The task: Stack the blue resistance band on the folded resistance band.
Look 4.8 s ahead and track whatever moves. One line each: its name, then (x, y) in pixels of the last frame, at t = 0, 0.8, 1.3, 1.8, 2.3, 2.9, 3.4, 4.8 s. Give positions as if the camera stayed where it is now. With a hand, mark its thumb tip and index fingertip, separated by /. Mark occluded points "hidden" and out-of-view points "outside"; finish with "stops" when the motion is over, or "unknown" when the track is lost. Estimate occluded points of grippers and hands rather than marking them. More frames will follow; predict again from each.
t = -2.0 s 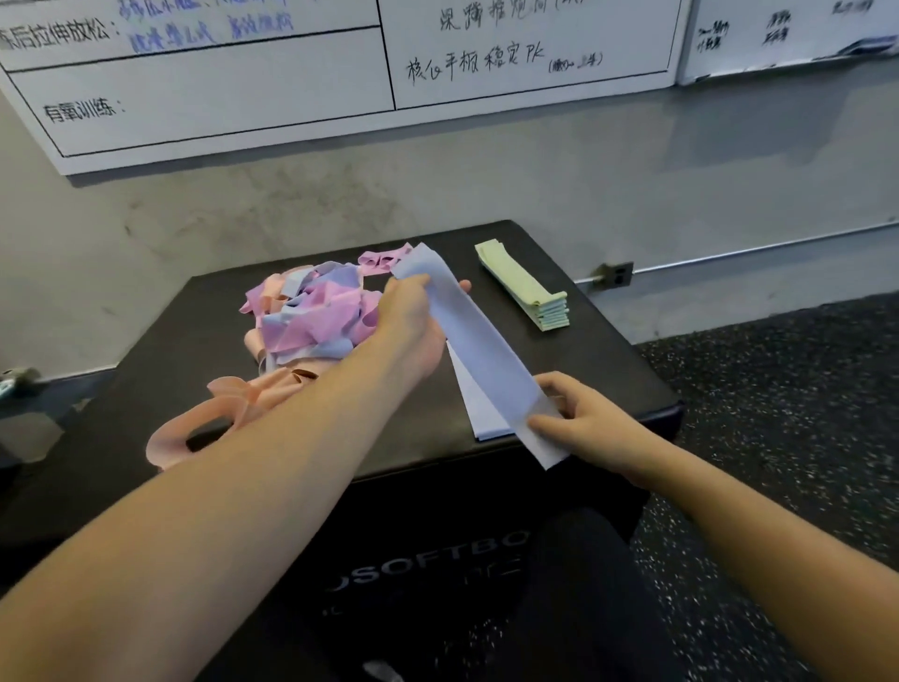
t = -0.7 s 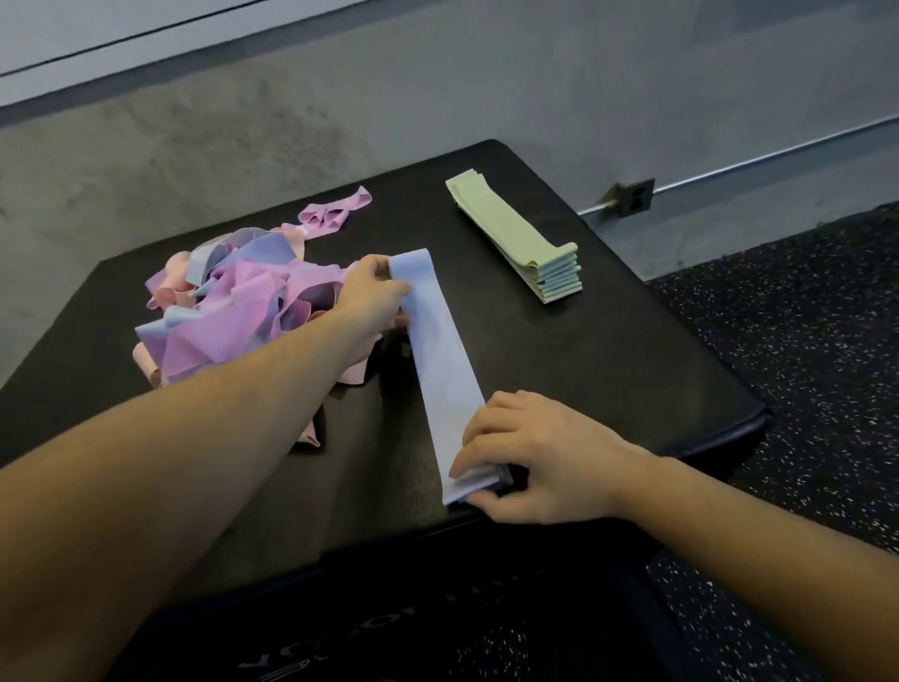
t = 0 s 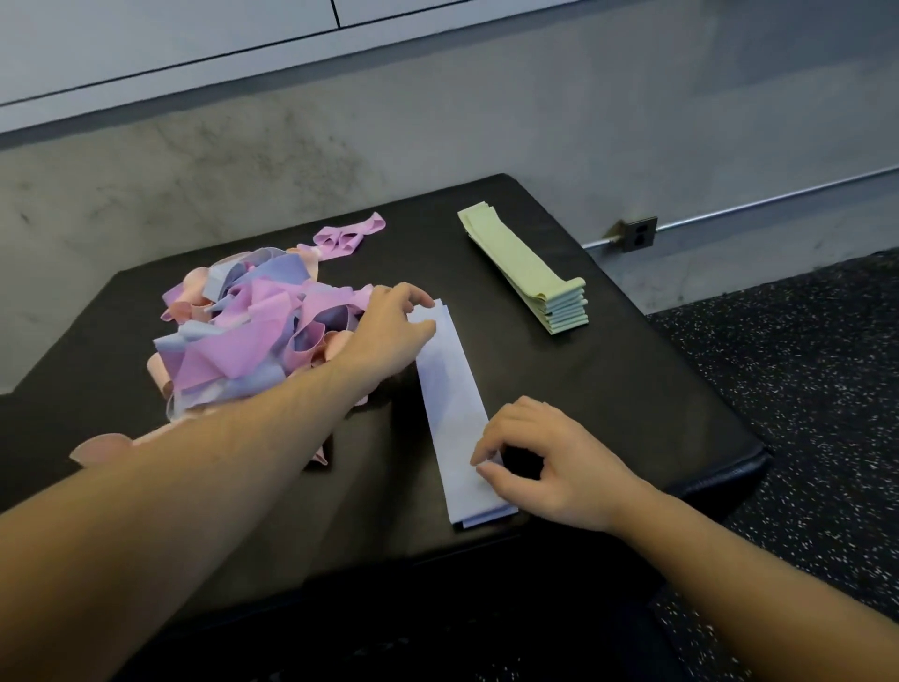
blue resistance band: (457, 411) (419, 450) stops
blue resistance band: hidden (250, 380) (250, 380) (259, 359) (207, 352) (230, 373) (278, 422) (276, 497)
pink resistance band: (236, 337) (236, 337) (236, 337) (202, 319) (127, 368) stops
left hand: (430, 317)/(430, 301) (217, 463)/(215, 423) (198, 474)/(210, 461) (207, 474)/(203, 448) (212, 470)/(202, 436) (31, 397)/(93, 367) (170, 405)/(111, 305) outside
right hand: (478, 465)/(476, 466) (338, 418)/(303, 416) (227, 411)/(195, 403) (237, 350)/(225, 351) (174, 324)/(110, 327) (124, 317)/(92, 292) (76, 372)/(49, 347) (39, 475)/(36, 514)

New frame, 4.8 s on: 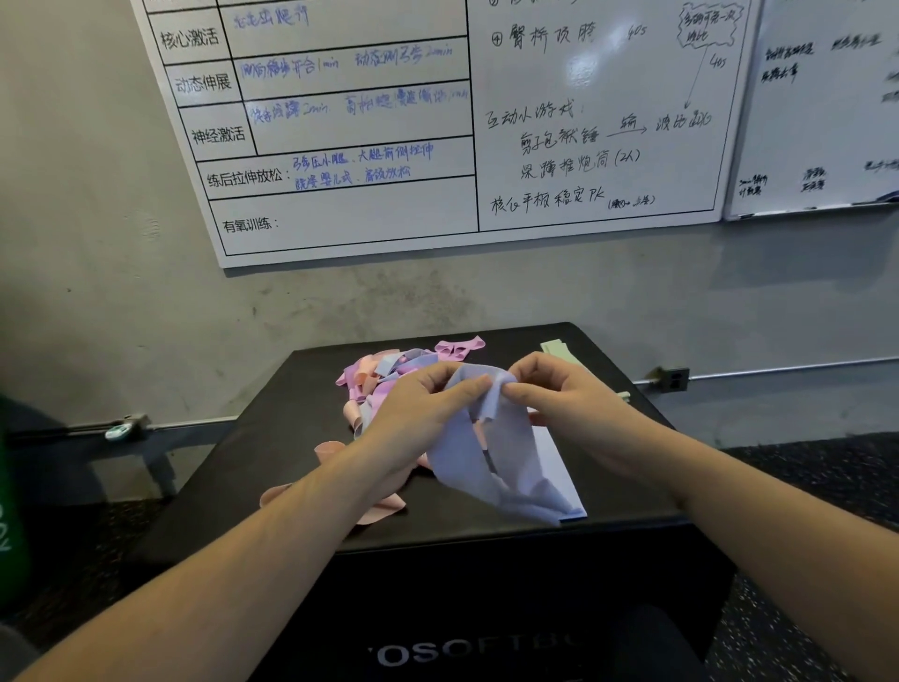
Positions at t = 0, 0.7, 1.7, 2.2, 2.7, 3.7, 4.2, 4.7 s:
blue resistance band: (492, 447) (527, 464) (524, 481) (499, 428) (489, 476) (480, 450) (519, 433) (529, 440)
left hand: (485, 378)/(491, 384) (478, 394)/(485, 371) (498, 399)/(512, 400) (462, 364)/(484, 370) (435, 387)/(444, 384) (401, 420)/(394, 397) (454, 396)/(450, 385) (483, 390)/(477, 388)
right hand: (503, 386)/(507, 392) (508, 412)/(502, 407) (504, 387)/(511, 379) (516, 486)/(522, 484) (537, 515)/(550, 508) (580, 486)/(566, 453) (613, 491)/(603, 480) (622, 489)/(603, 471)

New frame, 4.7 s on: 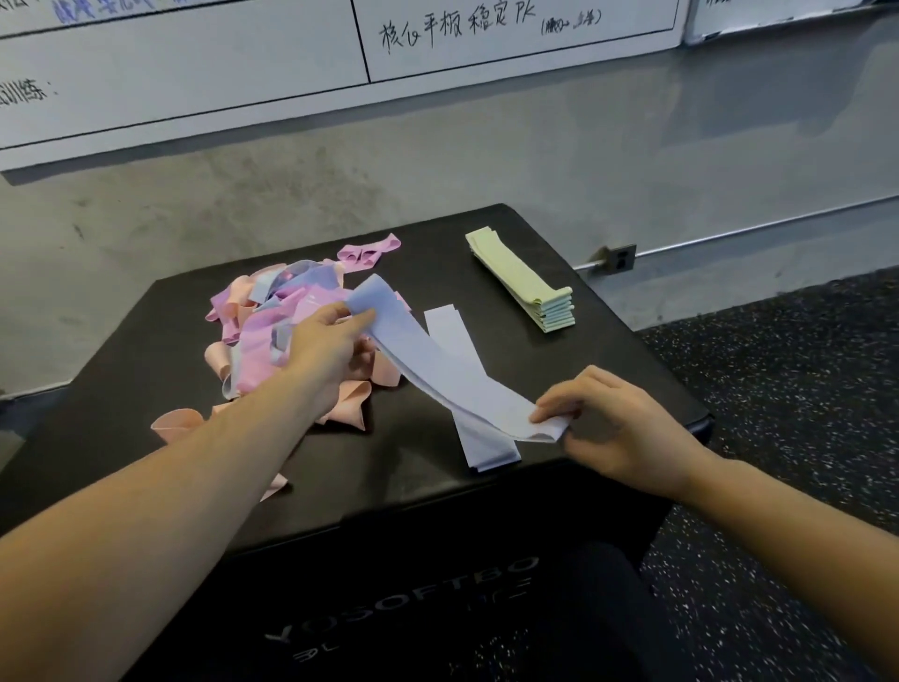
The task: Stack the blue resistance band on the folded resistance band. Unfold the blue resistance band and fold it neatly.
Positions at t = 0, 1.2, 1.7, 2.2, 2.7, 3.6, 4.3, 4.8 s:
blue resistance band: (442, 373) (468, 385) (472, 388) (473, 384) (433, 404) stops
left hand: (374, 312)/(369, 309) (422, 319)/(424, 294) (435, 314)/(438, 303) (440, 319)/(442, 300) (376, 390)/(390, 382) (214, 466)/(229, 435) (290, 389)/(306, 372) (275, 390)/(278, 367)
right hand: (563, 431)/(537, 410) (491, 458)/(486, 453) (493, 463)/(495, 452) (498, 430)/(493, 428) (491, 421)/(485, 420) (329, 416)/(321, 409) (325, 361)/(318, 335) (324, 343)/(304, 313)

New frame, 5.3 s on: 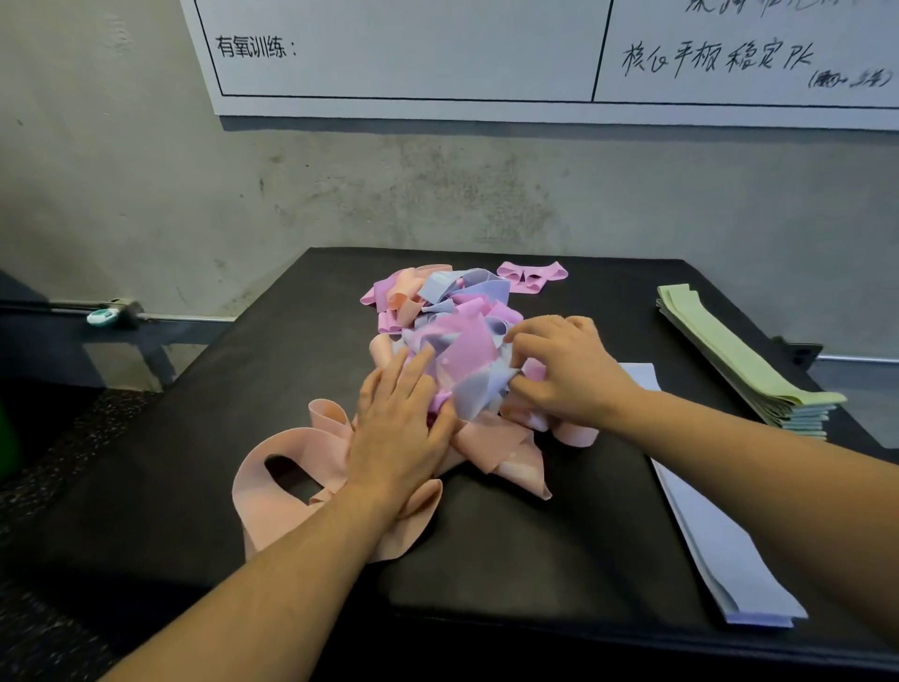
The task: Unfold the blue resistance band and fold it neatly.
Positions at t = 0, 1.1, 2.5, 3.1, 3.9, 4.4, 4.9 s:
blue resistance band: (485, 382) (499, 425) (614, 373) (644, 436) (778, 606) outside outside
pink resistance band: (461, 349) (455, 390) (628, 663) stops
left hand: (447, 397)/(439, 398) (394, 400)/(428, 364) (578, 344)/(560, 316) (606, 327)/(578, 308) (710, 549)/(660, 504) outside/(846, 509) (846, 515)/(824, 485)
right hand: (511, 377)/(516, 380) (515, 421)/(523, 382) (635, 420)/(660, 414) (738, 522)/(714, 509) outside outside outside

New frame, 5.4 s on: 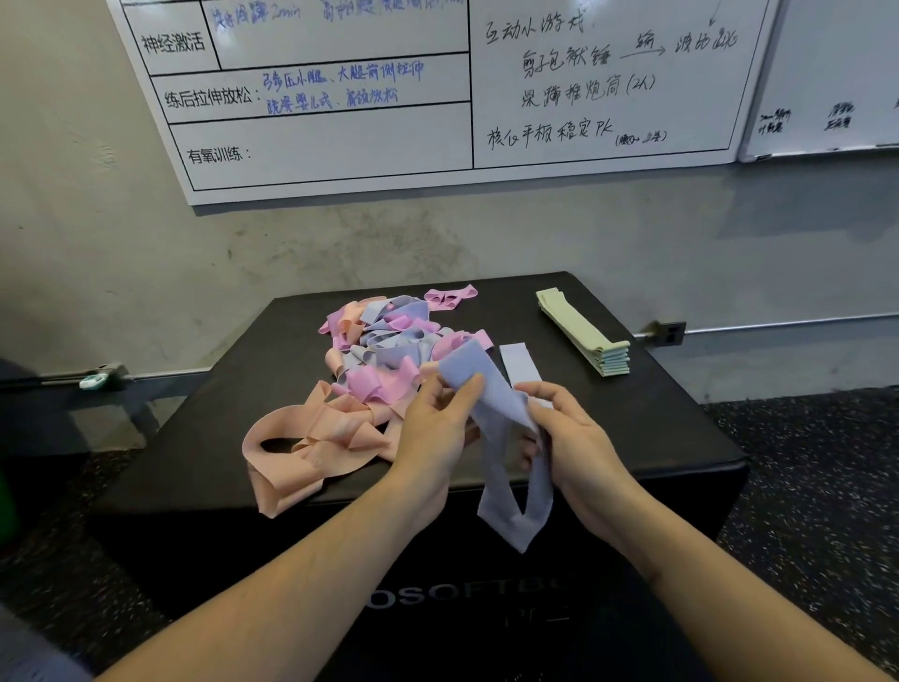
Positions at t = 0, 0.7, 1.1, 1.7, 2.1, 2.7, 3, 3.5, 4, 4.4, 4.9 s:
blue resistance band: (506, 436) (497, 443) (472, 430) (481, 428) (463, 416) (455, 418) (449, 417) (445, 416) (453, 399) (467, 401) (459, 410)
left hand: (484, 369)/(481, 372) (459, 383)/(457, 370) (430, 365)/(419, 356) (421, 370)/(402, 352) (398, 363)/(391, 354) (421, 361)/(423, 363) (412, 350)/(432, 353) (369, 372)/(374, 361) (379, 354)/(368, 342) (378, 357)/(376, 336) (379, 379)/(387, 362)
right hand: (526, 401)/(510, 395) (504, 423)/(498, 413) (522, 452)/(528, 450) (531, 433)/(546, 446) (523, 458)/(527, 453) (479, 466)/(486, 436) (482, 468)/(485, 460) (542, 455)/(527, 453) (514, 444)/(532, 438) (566, 423)/(568, 418) (545, 427)/(524, 436)

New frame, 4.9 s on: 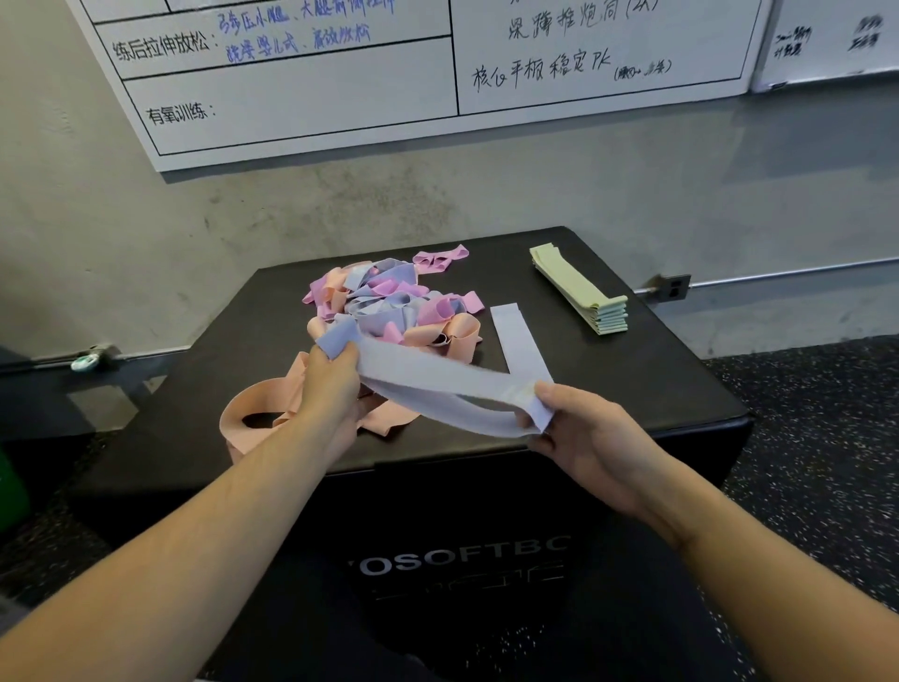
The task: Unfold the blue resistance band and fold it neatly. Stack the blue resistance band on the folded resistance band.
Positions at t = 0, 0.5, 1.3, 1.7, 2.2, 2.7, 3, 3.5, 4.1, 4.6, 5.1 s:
blue resistance band: (435, 377) (443, 366) (488, 336) (527, 340) (529, 370) (526, 374) (528, 371) (519, 354) stops
left hand: (354, 347)/(360, 328) (346, 320)/(345, 307) (431, 300)/(428, 288) (487, 289)/(488, 274) (498, 307)/(502, 297) (503, 310)/(508, 301) (505, 308)/(509, 295) (506, 315)/(517, 307) (378, 419)/(392, 409) (327, 384)/(334, 363) (334, 386)/(339, 377)
right hand: (527, 391)/(505, 402) (556, 436)/(523, 401) (590, 396)/(582, 382) (569, 398)/(560, 386) (559, 429)/(549, 419) (554, 423)/(547, 417) (555, 424)/(547, 414) (555, 401)/(546, 385) (479, 385)/(465, 375) (397, 354)/(377, 348) (338, 332)/(318, 336)

